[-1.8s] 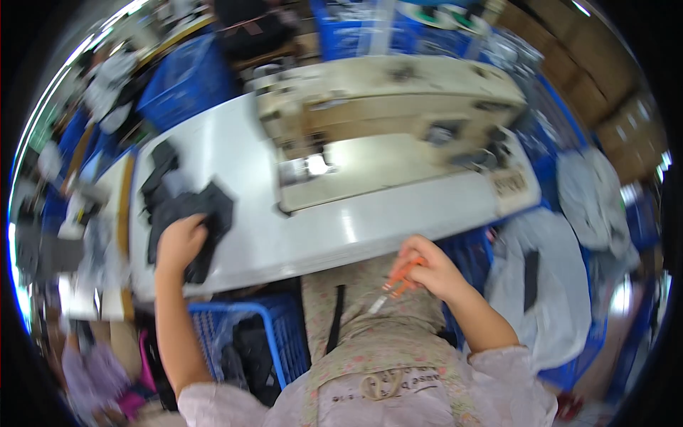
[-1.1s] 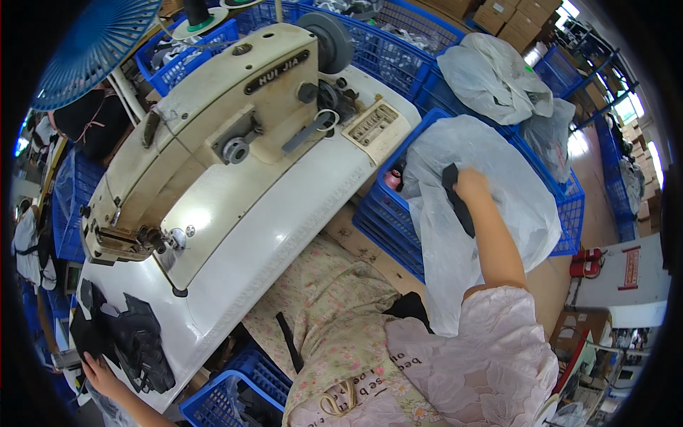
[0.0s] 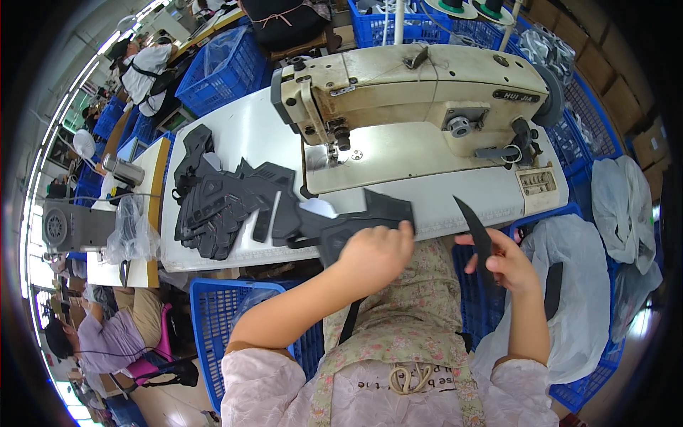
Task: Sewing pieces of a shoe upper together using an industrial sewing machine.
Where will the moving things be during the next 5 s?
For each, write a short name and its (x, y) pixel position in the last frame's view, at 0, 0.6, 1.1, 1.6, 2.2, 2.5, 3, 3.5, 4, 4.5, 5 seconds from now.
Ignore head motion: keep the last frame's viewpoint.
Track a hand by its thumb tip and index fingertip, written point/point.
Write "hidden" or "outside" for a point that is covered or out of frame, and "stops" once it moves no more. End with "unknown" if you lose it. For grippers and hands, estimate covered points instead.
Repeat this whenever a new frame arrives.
orange-handled thread snips: (498, 278) (480, 237) (480, 227) (457, 208) (429, 186) (428, 192) (426, 194) stops
black shoe upper with heel loop: (326, 222) (352, 222) (364, 229) (375, 219) (366, 208) stops
small dark gray fabric lining piece: (477, 237) (445, 218) (436, 199) (452, 181) (355, 164) stops
left hand: (392, 251)/(405, 220) (401, 202)/(391, 200) (330, 185)/(311, 166) (345, 198)/(331, 174) (351, 206)/(333, 173) stops
right hand: (488, 265)/(474, 237) (451, 221)/(444, 228) (457, 220)/(454, 218) (461, 209)/(465, 191) (375, 190)/(365, 172) (376, 198)/(361, 183) (377, 201)/(362, 185) (376, 201)/(363, 187) (375, 200)/(363, 188) (368, 199)/(357, 181) (368, 199)/(357, 183)

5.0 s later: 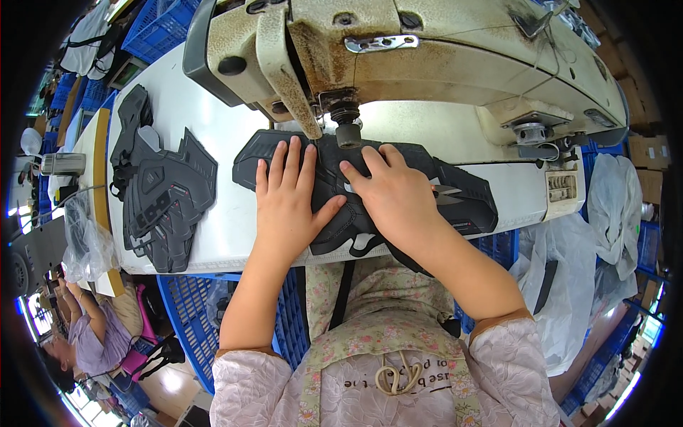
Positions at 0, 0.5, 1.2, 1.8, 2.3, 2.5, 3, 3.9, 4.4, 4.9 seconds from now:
orange-handled thread snips: (441, 192) (440, 192) (440, 177) (444, 175) (440, 173) (440, 180) (441, 180) (437, 164) (438, 163) (432, 177)
black shoe upper with heel loop: (356, 203) (356, 202) (356, 192) (357, 191) (356, 186) (355, 188) (356, 187) (350, 168) (348, 165) (330, 180)
small dark gray fabric lining piece: (355, 160) (355, 160) (355, 145) (356, 147) (357, 147) (354, 150) (354, 150) (349, 132) (344, 128) (337, 128)
right hand: (365, 188)/(349, 163) (364, 189)/(348, 164) (369, 173)/(351, 148) (371, 173)/(355, 149) (366, 174)/(350, 149) (366, 172)/(351, 146) (365, 172)/(350, 147) (368, 151)/(345, 129) (365, 142)/(343, 122) (356, 167)/(348, 143)

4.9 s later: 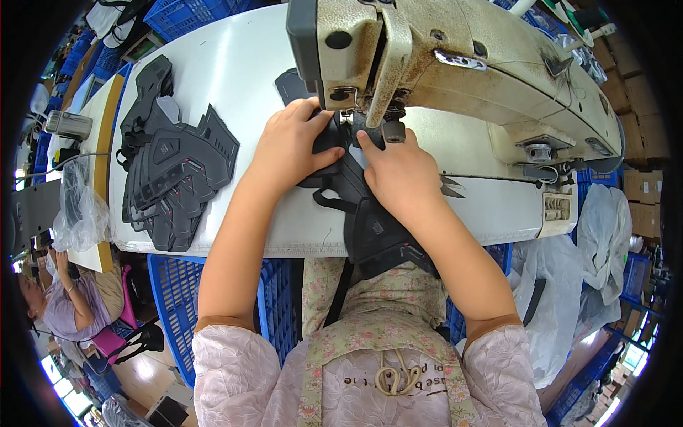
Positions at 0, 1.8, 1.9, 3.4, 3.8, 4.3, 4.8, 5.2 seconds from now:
black shoe upper with heel loop: (350, 176) (342, 168) (343, 166) (306, 172) (302, 169) (301, 167) (299, 163) (303, 156)
small dark gray fabric lining piece: (364, 128) (372, 128) (372, 127) (356, 163) (355, 161) (353, 158) (347, 156) (347, 148)
left hand: (336, 153)/(330, 116) (339, 154)/(326, 111) (339, 152)/(326, 110) (306, 154)/(338, 131) (303, 148)/(335, 128) (305, 143)/(334, 131) (303, 141)/(330, 131) (301, 135)/(330, 125)
right hand: (376, 168)/(372, 144) (374, 146)/(369, 130) (373, 145)/(369, 129) (381, 179)/(362, 156) (379, 176)/(360, 155) (375, 174)/(359, 157) (372, 176)/(354, 159) (370, 168)/(354, 151)

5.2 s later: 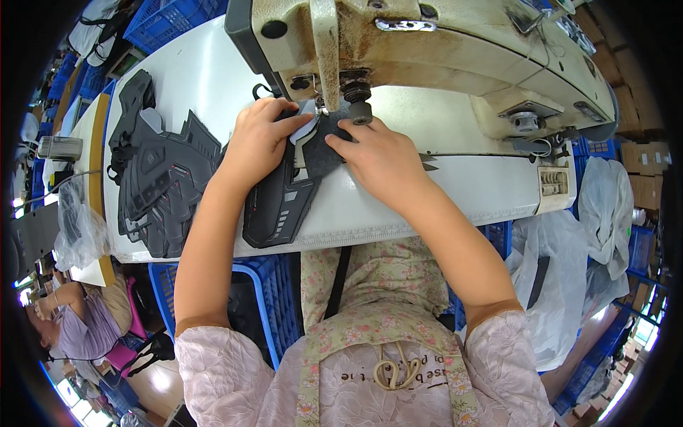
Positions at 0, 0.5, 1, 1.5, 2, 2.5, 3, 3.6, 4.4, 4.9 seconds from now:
orange-handled thread snips: (426, 162) (427, 159) (431, 147) (428, 138) (430, 122) (431, 102) (432, 100) (441, 123) (430, 136) (428, 139)
black shoe upper with heel loop: (283, 152) (286, 152) (302, 150) (312, 146) (318, 141) (322, 129) (312, 119) (303, 137) (308, 139) (307, 141)
small dark gray fabric lining piece: (326, 139) (328, 135) (335, 132) (337, 132) (343, 125) (357, 118) (354, 114) (339, 125) (338, 128) (336, 130)
left hand: (280, 131)/(307, 118) (276, 142)/(302, 125) (287, 150)/(308, 129) (295, 151)/(311, 127) (305, 153)/(313, 130) (310, 150)/(316, 129) (313, 148)/(318, 126) (316, 146)/(304, 118) (326, 156)/(305, 120) (321, 158)/(303, 119)
right hand: (351, 156)/(333, 140) (353, 150)/(337, 137) (355, 133)/(340, 125) (359, 128)/(342, 119) (355, 112)/(347, 104) (355, 99)/(354, 89) (364, 96)/(365, 92) (371, 119)/(370, 121) (364, 140)/(359, 135) (365, 139)/(348, 123)

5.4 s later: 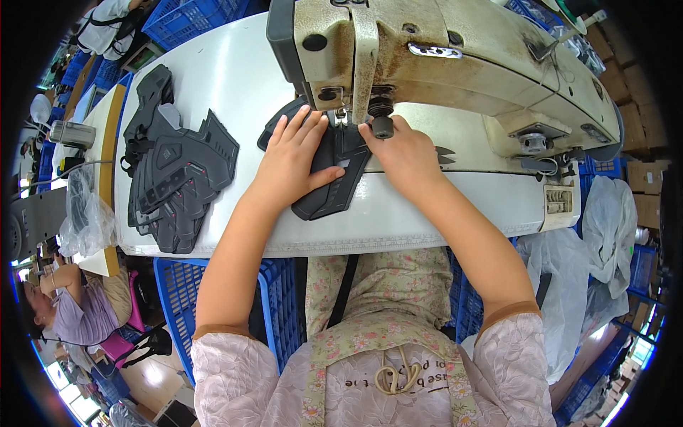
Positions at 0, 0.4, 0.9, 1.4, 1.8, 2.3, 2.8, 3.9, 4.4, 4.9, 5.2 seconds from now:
orange-handled thread snips: (442, 155) (442, 147) (437, 136) (437, 135) (441, 131) (463, 134) (453, 156) (462, 166) (601, 198) hidden hidden
black shoe upper with heel loop: (323, 142) (323, 137) (321, 128) (322, 125) (326, 125) (339, 123) (409, 132) (405, 132) (406, 135) (402, 136) (407, 135)
small dark gray fabric lining piece: (352, 137) (352, 130) (355, 125) hidden hidden hidden (397, 114) (406, 112) (410, 109) (404, 112) (412, 110)
left hand: (339, 171)/(322, 121) (338, 161)/(323, 115) (335, 142)/(326, 100) (336, 137)/(331, 101) (336, 145)/(317, 116) (324, 145)/(329, 112) (317, 145)/(333, 114) (323, 152)/(329, 134) stops
right hand: (383, 149)/(362, 130) (378, 136)/(369, 126) (368, 120)/(380, 125) (367, 119)/(379, 125) (375, 123)/(386, 125) (383, 124)/(399, 126) (388, 159)/(368, 138) (389, 158)/(378, 141) (604, 179)/(595, 181) (620, 142)/(603, 147) (627, 147)/(620, 144)

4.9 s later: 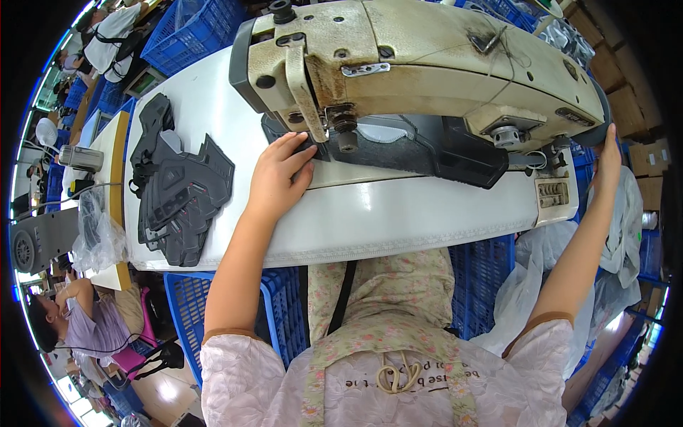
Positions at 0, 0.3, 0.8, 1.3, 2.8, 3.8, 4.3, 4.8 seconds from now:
orange-handled thread snips: hidden hidden hidden (424, 198) (426, 201) (412, 191) (404, 183) (397, 186)
left hand: (306, 165)/(310, 148) (308, 166)/(313, 149) (317, 170)/(320, 151) (314, 171)/(317, 152) (310, 173)/(320, 155) (306, 163)/(315, 146) (305, 147)/(313, 132) (304, 148)/(311, 132)
right hand: (610, 124)/(594, 133) (618, 128)/(612, 127) (375, 180)/(358, 156) (367, 185)/(353, 161) (363, 183)/(353, 162) (355, 173)/(352, 155) (348, 164)/(349, 160) (344, 166)/(341, 150)

